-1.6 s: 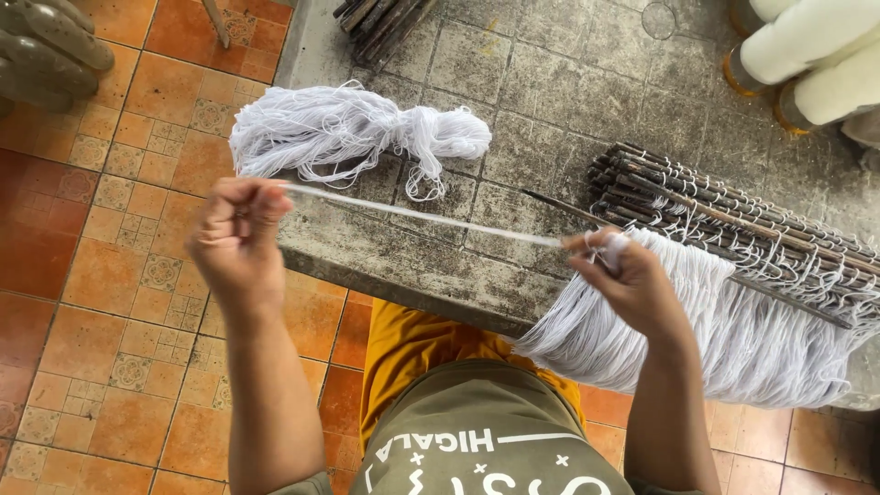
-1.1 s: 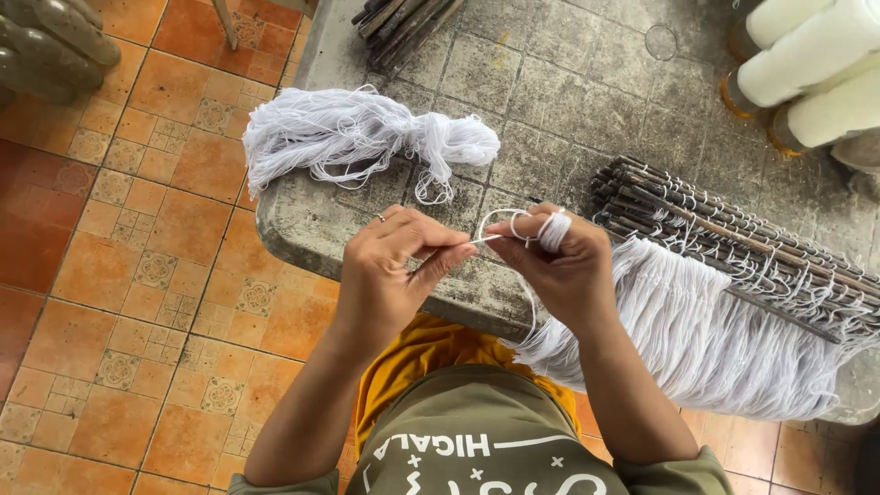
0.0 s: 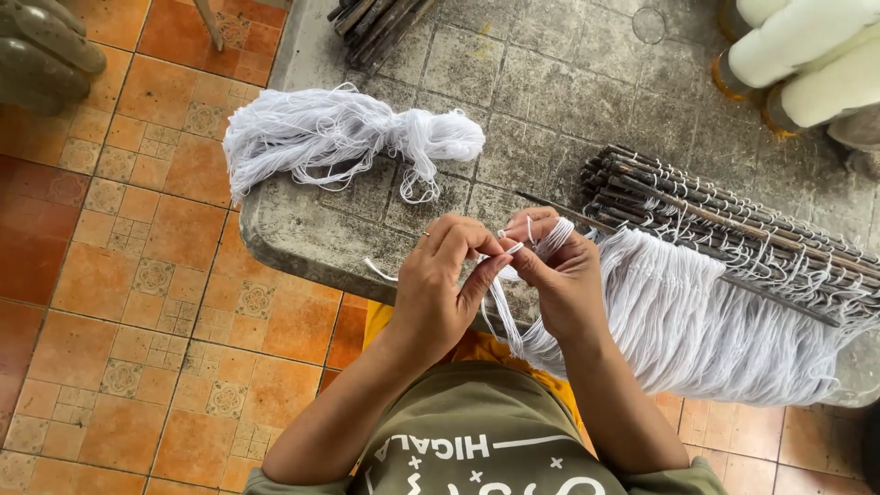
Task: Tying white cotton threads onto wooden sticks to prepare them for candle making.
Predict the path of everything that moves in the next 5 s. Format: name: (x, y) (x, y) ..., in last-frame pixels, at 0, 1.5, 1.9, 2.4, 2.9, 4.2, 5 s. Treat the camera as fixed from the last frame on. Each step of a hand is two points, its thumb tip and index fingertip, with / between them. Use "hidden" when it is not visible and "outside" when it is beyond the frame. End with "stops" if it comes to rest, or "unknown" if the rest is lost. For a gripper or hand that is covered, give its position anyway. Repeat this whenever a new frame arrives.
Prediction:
bunch of looped white cotton threads: (523, 268) (504, 278) (498, 283) (501, 280) (495, 290) (499, 284) (500, 273)
left hand: (505, 252)/(493, 254) (467, 233)/(471, 243) (464, 202)/(464, 202) (469, 263)/(454, 253) (464, 235)/(462, 235) (477, 261)/(473, 234) (452, 230)/(454, 229)
right hand: (497, 245)/(503, 239) (517, 228)/(497, 249) (487, 250)/(480, 250) (546, 217)/(539, 238) (499, 254)/(488, 246) (478, 248)/(484, 244) (471, 270)/(473, 268)

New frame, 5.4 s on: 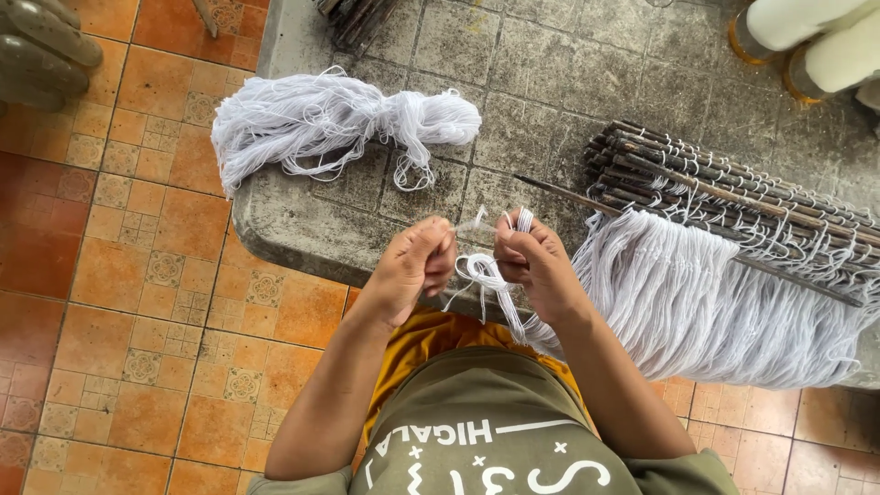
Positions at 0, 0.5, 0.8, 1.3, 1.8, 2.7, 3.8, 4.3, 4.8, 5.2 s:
bunch of looped white cotton threads: (498, 275) (494, 273) (498, 261) (496, 275) (504, 273) (507, 283) (497, 264) (502, 262) (517, 264) (556, 253)
left hand: (443, 224)/(440, 242) (446, 227)/(450, 262) (459, 234)/(458, 264) (466, 235)/(471, 253) (486, 248)/(486, 244) (444, 264)/(451, 265) (488, 258)/(491, 269) (503, 253)/(500, 280) (517, 283)/(489, 220) (384, 209)/(396, 228)
right hand: (502, 231)/(503, 234) (481, 225)/(515, 264) (492, 219)/(521, 254) (491, 228)/(491, 264) (475, 266)/(477, 263) (538, 220)/(504, 223) (513, 226)/(480, 252) (522, 223)/(465, 226) (592, 209)/(547, 174) outside

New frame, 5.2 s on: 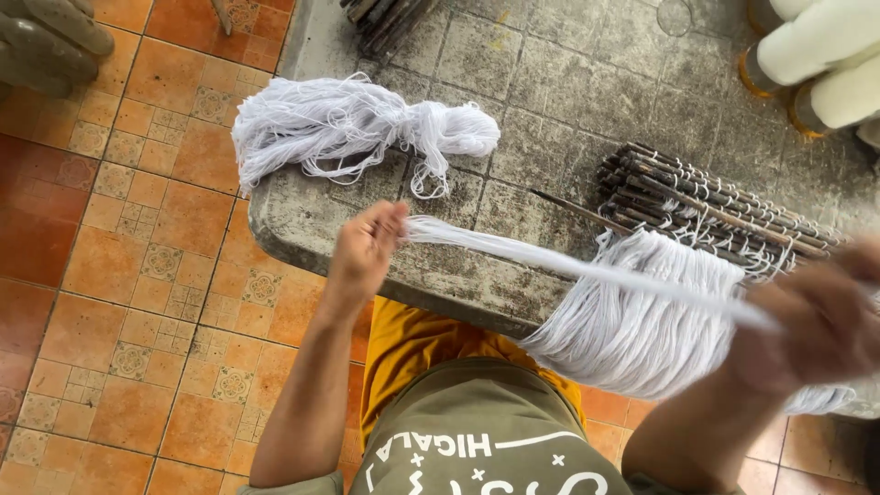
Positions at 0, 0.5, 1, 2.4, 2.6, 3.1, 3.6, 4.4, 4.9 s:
bunch of looped white cotton threads: (577, 268) (477, 177) (609, 378) (523, 242) (521, 262) (541, 253) (540, 262) (531, 264) (549, 269)
single white cotton thread: hidden hidden (505, 281) (471, 236) (531, 227) (559, 238) (563, 246) (552, 245) (549, 246)
left hand: (406, 216)/(415, 235) (415, 165)/(421, 149) (424, 143)/(440, 133) (481, 264)/(493, 269) (486, 239)/(494, 246) (500, 266)/(492, 274) (502, 251)/(490, 252) (476, 240)/(477, 247) (508, 268)/(506, 268)
right hand: outside (433, 194)/(456, 181) (539, 312)/(550, 313) (475, 254)/(479, 253) (471, 269)/(472, 265) (499, 246)/(490, 242) (487, 262)/(485, 258) (488, 261)/(481, 259) (511, 244)/(488, 238)

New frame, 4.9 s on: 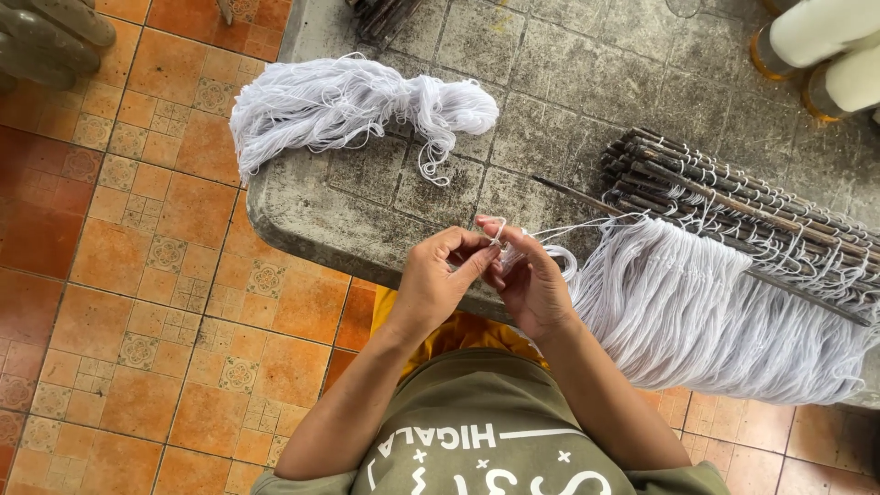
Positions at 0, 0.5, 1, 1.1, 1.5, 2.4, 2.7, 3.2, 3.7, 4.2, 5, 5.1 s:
bunch of looped white cotton threads: (550, 256) (549, 236) (541, 245) (540, 246) (534, 246) (526, 247) (528, 247) (591, 227) (591, 226) (553, 223) (520, 264) (523, 263)
single white cotton thread: (550, 231) (499, 238) (495, 238) (499, 236) (494, 236) (485, 239) (479, 239) (494, 190) (493, 203) (479, 225) (448, 237) (451, 238)
left hand: (507, 254)/(505, 254) (480, 250)/(477, 248) (489, 248)/(489, 248) (502, 245)/(501, 252) (494, 245)/(490, 255) (483, 244)/(477, 251) (479, 247)/(477, 252) (299, 202)/(309, 218) (343, 214)/(344, 214) (443, 226)/(447, 225) (484, 248)/(490, 242) (488, 245)/(497, 239)
right hand: (511, 230)/(488, 224) (528, 218)/(509, 208) (510, 235)/(493, 225) (502, 239)/(486, 227) (500, 242)/(483, 228) (490, 240)/(472, 225) (487, 239)/(473, 230) (707, 182)/(693, 182) (697, 184)/(684, 176) (489, 247)/(504, 197) (505, 248)/(502, 238) (498, 246)/(498, 235)

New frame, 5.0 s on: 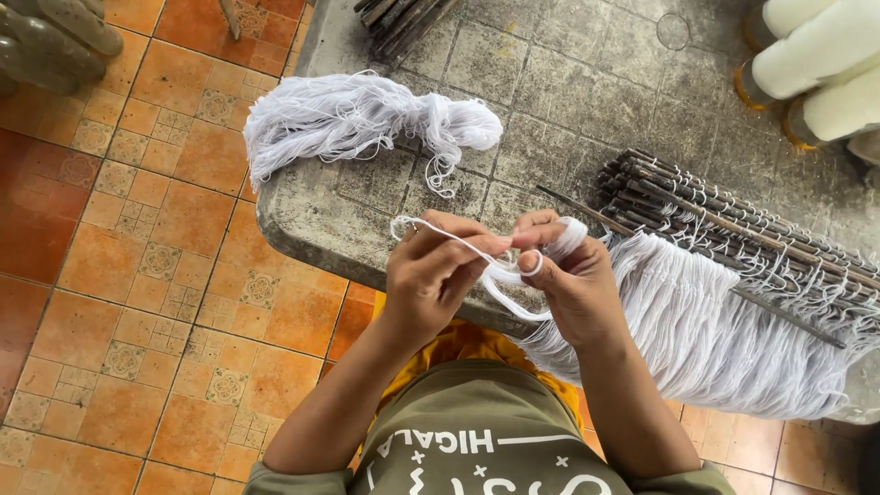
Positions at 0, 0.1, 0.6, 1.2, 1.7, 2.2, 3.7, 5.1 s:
bunch of looped white cotton threads: (529, 268) (532, 268) (521, 274) (505, 282) (503, 276) (503, 271) (529, 257) (486, 182)
single white cotton thread: (461, 242) (463, 243) (440, 220) (433, 216) (430, 214) (429, 213) hidden hidden
left hand: (496, 252)/(503, 246) (500, 250)/(509, 243) (512, 248)/(503, 248) (508, 242)/(506, 239) (471, 225)/(478, 236) (495, 247)/(493, 255) (479, 243)/(497, 244) (442, 175)/(442, 175)
right hand: (514, 254)/(511, 245) (507, 252)/(506, 243) (510, 236)/(514, 235) (519, 234)/(508, 247) (516, 244)/(504, 254) (519, 242)/(499, 228) (689, 226)/(683, 226) (457, 173)/(448, 183)

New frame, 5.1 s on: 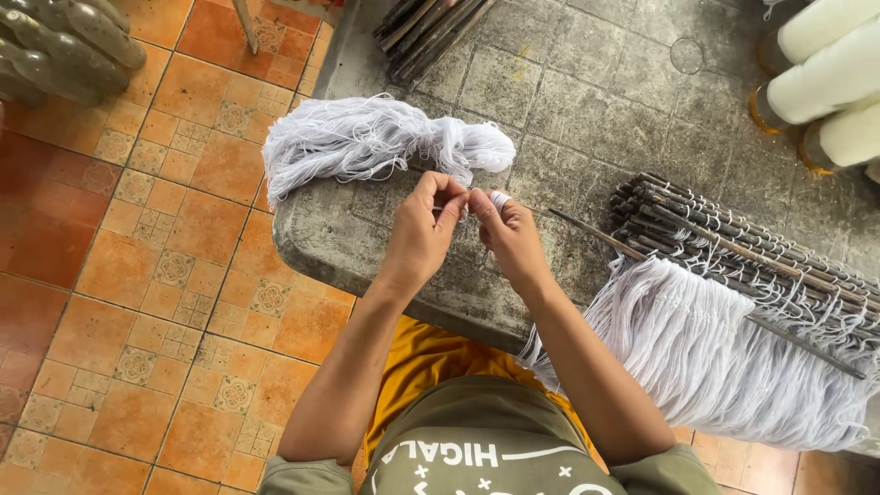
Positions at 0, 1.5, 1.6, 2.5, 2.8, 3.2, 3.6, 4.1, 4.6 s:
bunch of looped white cotton threads: (502, 203) (631, 426) (623, 439) (528, 260) (547, 247) (565, 247) (566, 248) (518, 276) (545, 270)
single white cotton thread: hidden (536, 311) (542, 315) (578, 262) (485, 248) (483, 247) (485, 247) (493, 282) (519, 265)
left hand: (460, 197)/(459, 197) (469, 184)/(483, 167) (471, 186)/(483, 171) (488, 260)/(513, 270) (441, 237)/(458, 243) (423, 245)/(417, 236) (439, 284)/(427, 279) (486, 283)/(472, 283) (524, 275)/(520, 267)
right hand: (474, 195)/(465, 204) (649, 477)/(644, 472) (610, 436)/(612, 443) (495, 287)/(507, 267) (516, 257)/(521, 258) (540, 254)/(547, 258) (537, 255)/(548, 257) (482, 289)/(480, 279) (506, 279)/(513, 289)

